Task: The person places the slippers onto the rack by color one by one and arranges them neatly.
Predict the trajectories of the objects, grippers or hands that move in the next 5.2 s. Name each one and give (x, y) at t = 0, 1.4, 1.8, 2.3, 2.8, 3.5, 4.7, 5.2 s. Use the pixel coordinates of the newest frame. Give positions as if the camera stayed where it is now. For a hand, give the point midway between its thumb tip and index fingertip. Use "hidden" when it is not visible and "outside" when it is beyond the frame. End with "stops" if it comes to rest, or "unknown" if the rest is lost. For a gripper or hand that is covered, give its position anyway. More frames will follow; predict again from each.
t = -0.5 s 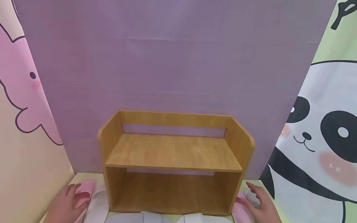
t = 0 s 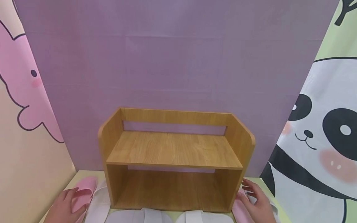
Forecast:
pink slipper: (83, 198) (83, 198) (81, 197) (82, 191) (81, 182) (82, 173) (77, 158) (77, 154)
left hand: (93, 194) (91, 204) (90, 204) (90, 197) (89, 192) (91, 183) (89, 172) (89, 170)

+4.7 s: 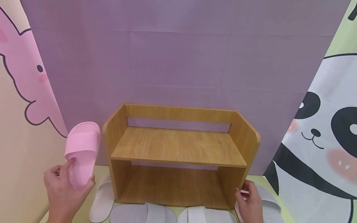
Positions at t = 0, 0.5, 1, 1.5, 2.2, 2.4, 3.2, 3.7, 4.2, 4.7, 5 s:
pink slipper: (83, 154) (82, 150) (95, 145) (119, 142) (139, 136) (142, 134) (142, 136) (141, 137) (139, 140) stops
left hand: (93, 167) (94, 165) (106, 162) (126, 158) (144, 149) (147, 145) (150, 146) (149, 144) (149, 145) (148, 143) (137, 143)

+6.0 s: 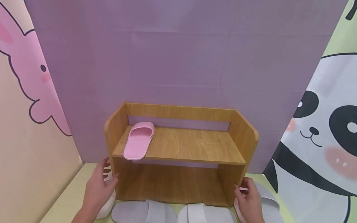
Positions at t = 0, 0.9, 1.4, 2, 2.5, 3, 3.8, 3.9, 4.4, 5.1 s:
right hand: (241, 179) (241, 179) (241, 179) (241, 181) (245, 185) (255, 190) (247, 194) (246, 195) (242, 197) (242, 206)

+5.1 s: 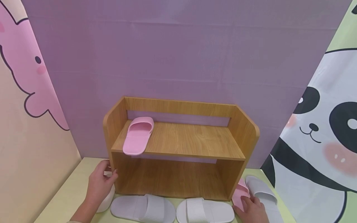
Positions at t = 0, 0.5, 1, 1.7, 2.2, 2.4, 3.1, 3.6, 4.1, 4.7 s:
pink slipper: (242, 198) (242, 197) (241, 194) (245, 183) (251, 176) (255, 171) (268, 160) (276, 156) (260, 152) (237, 147)
right hand: (240, 200) (240, 200) (240, 200) (246, 188) (252, 183) (255, 180) (264, 173) (269, 170) (257, 168) (237, 163)

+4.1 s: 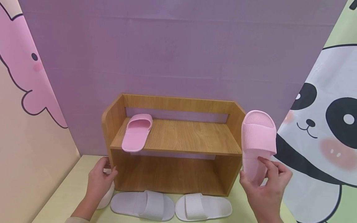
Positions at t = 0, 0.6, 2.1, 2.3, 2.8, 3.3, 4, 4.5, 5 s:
pink slipper: (258, 148) (236, 143) (181, 129) (177, 131) (172, 130) (168, 131) (165, 132) stops
right hand: (255, 164) (235, 159) (190, 143) (185, 142) (179, 139) (175, 138) (169, 142) (166, 145) (166, 146)

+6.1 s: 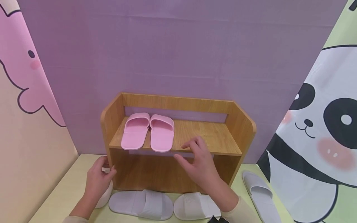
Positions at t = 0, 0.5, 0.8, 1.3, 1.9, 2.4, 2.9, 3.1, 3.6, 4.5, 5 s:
right hand: (185, 152) (196, 165) (200, 171) (211, 188) (216, 199) (217, 202) (219, 202) (219, 203) (219, 205) (220, 206) (222, 204)

